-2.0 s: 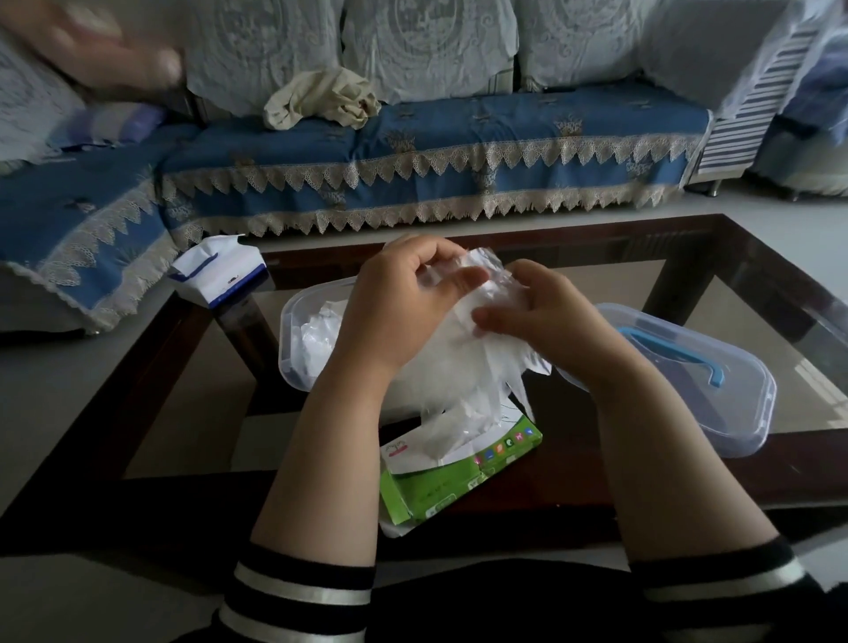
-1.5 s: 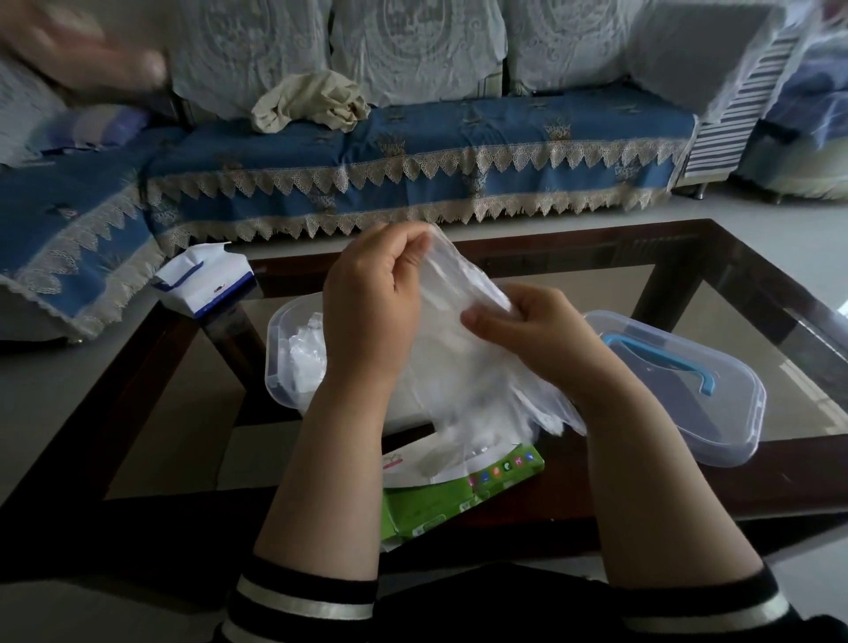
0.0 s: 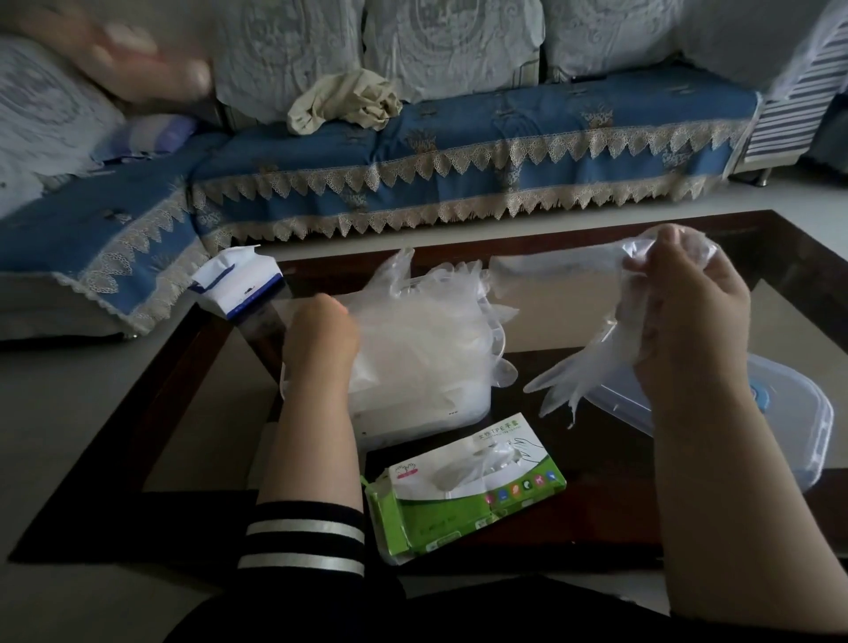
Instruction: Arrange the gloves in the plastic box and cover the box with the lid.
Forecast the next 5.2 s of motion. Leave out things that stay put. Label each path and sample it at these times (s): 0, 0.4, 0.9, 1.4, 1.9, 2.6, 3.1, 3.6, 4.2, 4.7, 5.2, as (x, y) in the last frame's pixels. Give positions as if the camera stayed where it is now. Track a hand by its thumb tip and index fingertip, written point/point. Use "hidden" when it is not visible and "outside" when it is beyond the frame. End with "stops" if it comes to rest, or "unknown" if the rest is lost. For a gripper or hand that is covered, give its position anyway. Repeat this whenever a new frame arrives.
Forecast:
clear plastic glove: (570, 276) (520, 270) (473, 311) (413, 309) (419, 332) hidden hidden hidden hidden hidden hidden
clear plastic glove: (607, 345) (589, 362) (578, 402) (574, 396) (556, 380) (470, 373) (401, 297) (385, 336) hidden hidden hidden
left hand: (332, 316)/(333, 314) (384, 295)/(357, 285) (433, 250)/(455, 263) (359, 273)/(385, 264) (384, 337)/(364, 307) (484, 280)/(490, 279) (328, 255)/(341, 256) (328, 315)/(304, 303) (373, 369)/(377, 331) (338, 339)/(363, 314) (443, 430)/(445, 413)
right hand: (662, 234)/(651, 240) (608, 230)/(587, 235) (536, 287)/(523, 294) (546, 275)/(533, 286) (528, 277)/(498, 259) (497, 292)/(482, 242) (556, 258)/(578, 226) (442, 299)/(454, 285) (419, 378)/(399, 330) (419, 330)/(403, 324) (441, 451)/(451, 430)

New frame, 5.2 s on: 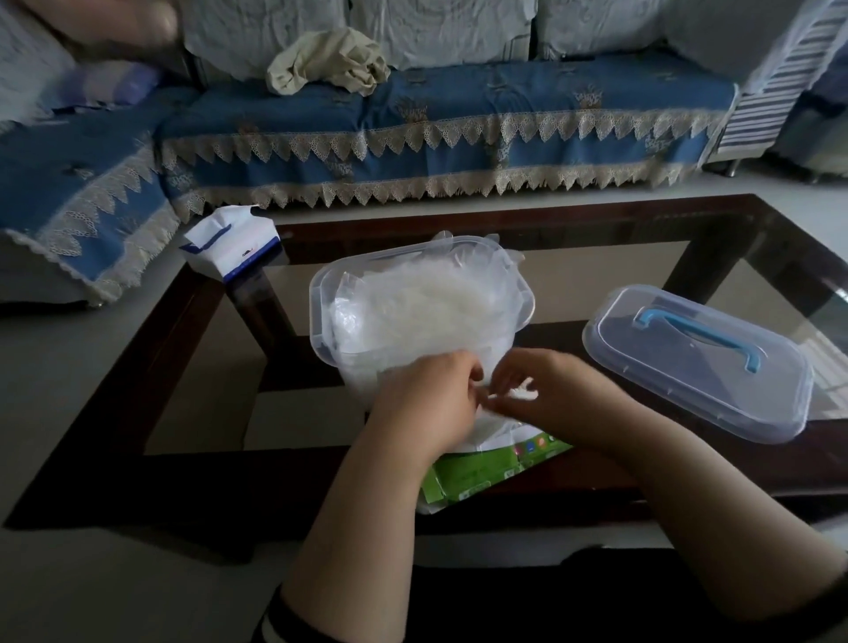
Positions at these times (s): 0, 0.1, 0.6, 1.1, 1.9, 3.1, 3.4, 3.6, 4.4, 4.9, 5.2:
green and white glove carton: (488, 459) (481, 466) (499, 455) (509, 448) (489, 443) stops
clear plastic glove: hidden hidden (490, 426) (515, 342) (488, 372) (431, 286) (432, 302) (411, 312) hidden hidden hidden
clear plastic glove: hidden hidden hidden hidden hidden (499, 401) (499, 401) (499, 401) (498, 377) (492, 348) (491, 344)
left hand: (482, 384)/(480, 370) (485, 439)/(469, 391) (455, 470)/(473, 396) (466, 461)/(451, 405) (492, 279)/(513, 288) (345, 229)/(350, 215) (338, 264)/(337, 242) (343, 277)/(344, 261) (473, 264)/(453, 306) (507, 293)/(492, 292) (489, 283)/(512, 287)
right hand: (481, 404)/(487, 385) (476, 456)/(465, 392) (478, 406)/(481, 413) (580, 283)/(562, 293) (502, 362)/(491, 331) (485, 225)/(486, 225) (466, 210)/(479, 177) (428, 340)/(417, 285) (477, 383)/(496, 380) (467, 317)/(476, 318) (479, 337)/(481, 319)

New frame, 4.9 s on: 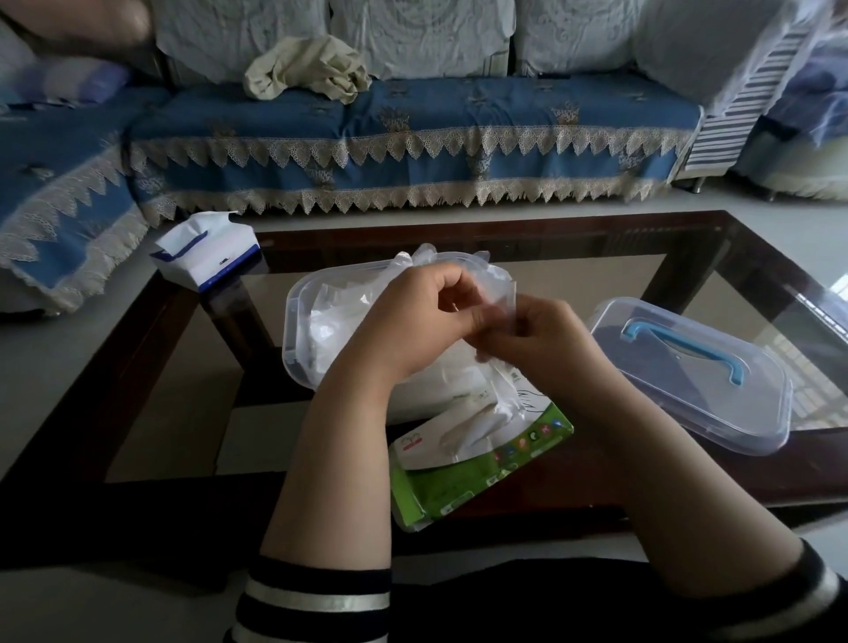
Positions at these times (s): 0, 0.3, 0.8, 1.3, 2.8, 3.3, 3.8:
green and white glove carton: (477, 451) (477, 451) (477, 451) (477, 451) (480, 478) (508, 462) (490, 459)
clear plastic glove: (490, 365) (491, 361) (502, 354) (526, 347) (399, 318) hidden hidden
clear plastic glove: hidden hidden hidden hidden hidden (496, 436) (554, 367)
left hand: (507, 309)/(491, 307) (489, 299)/(513, 303) (466, 333)/(503, 286) (513, 289)/(517, 262) (505, 336)/(509, 343) (487, 450)/(481, 396) (459, 370)/(475, 355)
right hand: (466, 333)/(474, 333) (483, 356)/(478, 335) (537, 337)/(515, 325) (527, 345)/(514, 287) (488, 465)/(473, 422) (491, 420)/(488, 424) (621, 301)/(604, 288)

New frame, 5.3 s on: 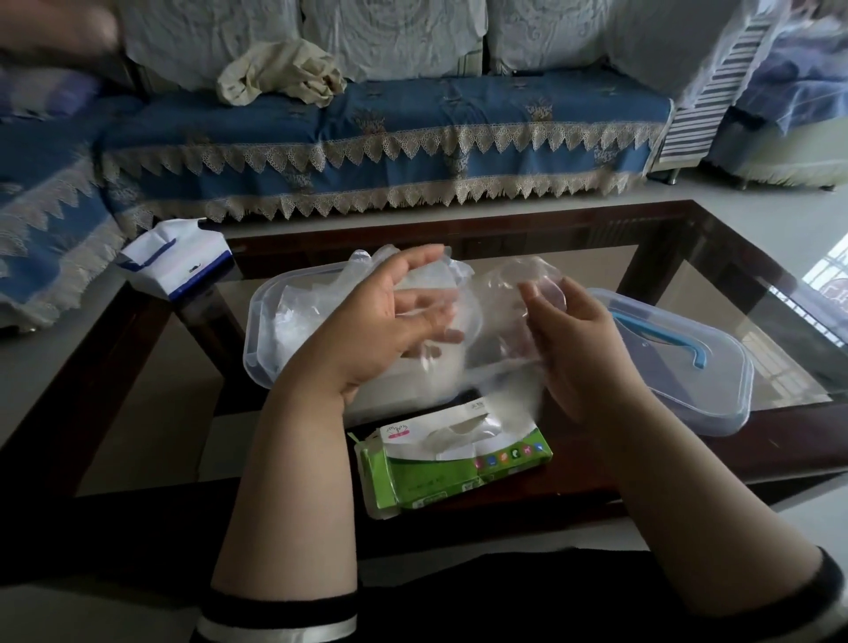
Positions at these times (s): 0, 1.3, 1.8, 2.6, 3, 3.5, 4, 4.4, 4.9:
green and white glove carton: (454, 456) (454, 456) (454, 456) (478, 449) (478, 458) (452, 455) stops
clear plastic glove: (488, 331) (350, 303) (391, 307) hidden hidden hidden hidden hidden hidden
clear plastic glove: hidden hidden hidden (469, 419) (492, 322) (484, 346) (468, 364) (439, 377) (371, 310)
left hand: (451, 304)/(444, 254) (365, 323)/(367, 321) (346, 298)/(356, 302) (463, 453)/(452, 396) (473, 431)/(461, 396) (481, 319)/(449, 266) (456, 289)/(448, 272) (432, 277)/(428, 272) (322, 267)/(307, 248)
right hand: (522, 289)/(511, 289) (372, 318)/(384, 293) (428, 271)/(438, 278) (449, 395)/(454, 400) (556, 280)/(532, 290) (520, 308)/(494, 328) (496, 306)/(474, 334) (457, 363)/(432, 349) (383, 282)/(388, 254)

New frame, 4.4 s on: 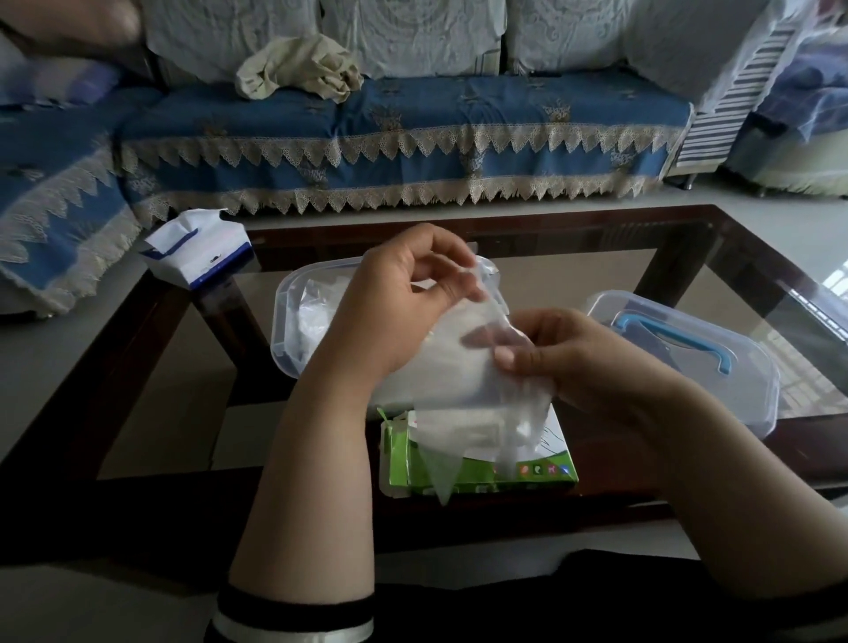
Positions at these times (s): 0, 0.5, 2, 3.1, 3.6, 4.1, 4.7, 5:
green and white glove carton: (477, 453) (477, 453) (507, 455) (478, 456) (478, 456) (478, 456) (478, 456) (500, 463)
clear plastic glove: (474, 371) (395, 304) (405, 312) hidden hidden hidden hidden hidden
clear plastic glove: hidden hidden (504, 396) (491, 334) (403, 297) (402, 305) (400, 310) hidden
left hand: (469, 271)/(466, 265) (351, 259)/(336, 239) (484, 472)/(477, 412) (479, 291)/(499, 283) (335, 269)/(314, 222) (390, 280)/(385, 292) (487, 382)/(485, 375) (514, 452)/(495, 391)
right hand: (498, 356)/(466, 343) (409, 276)/(414, 248) (508, 337)/(507, 351) (512, 345)/(516, 255) (434, 276)/(452, 224) (400, 304)/(416, 243) (471, 444)/(469, 421) (477, 421)/(479, 422)

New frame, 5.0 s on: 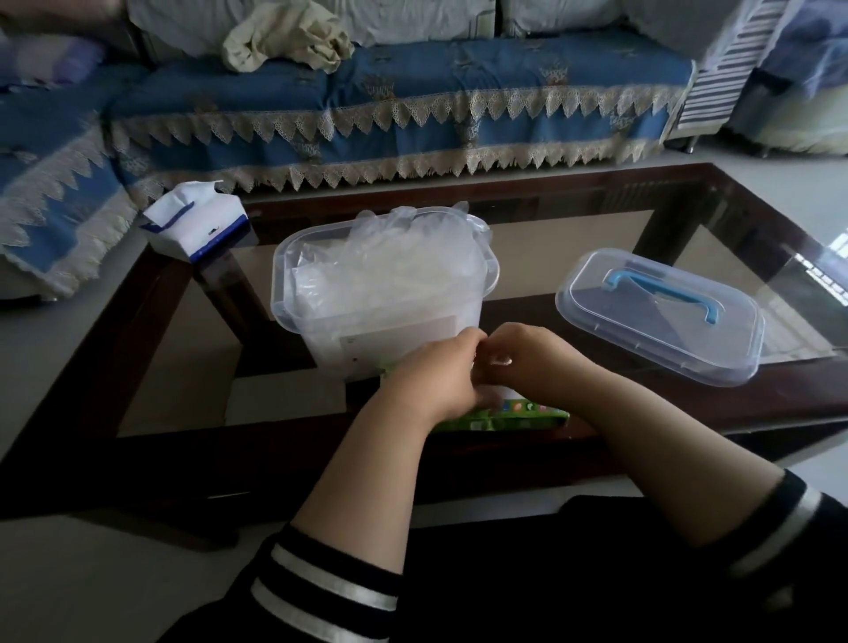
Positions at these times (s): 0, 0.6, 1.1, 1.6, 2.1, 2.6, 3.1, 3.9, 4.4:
green and white glove carton: (493, 410) (478, 403) (478, 403) (478, 403) (478, 403) (478, 403) (492, 406) (473, 401) (473, 401)
clear plastic glove: (493, 371) (547, 289) (528, 277) (400, 241) (368, 246) (368, 246) hidden hidden hidden
clear plastic glove: hidden hidden hidden hidden hidden hidden (483, 373) (512, 295) (501, 321)
left hand: (505, 397)/(488, 343) (473, 344)/(488, 338) (434, 222)/(498, 262) (328, 250)/(361, 231) (374, 282)/(330, 255) (358, 237)/(372, 232) (475, 395)/(471, 373) (421, 213)/(492, 269) (483, 261)/(490, 242)
right hand: (471, 371)/(474, 373) (568, 241)/(562, 242) (557, 260)/(557, 247) (457, 207)/(450, 192) (415, 223)/(399, 217) (454, 384)/(458, 357) (466, 374)/(469, 374) (563, 249)/(565, 250) (528, 295)/(524, 250)

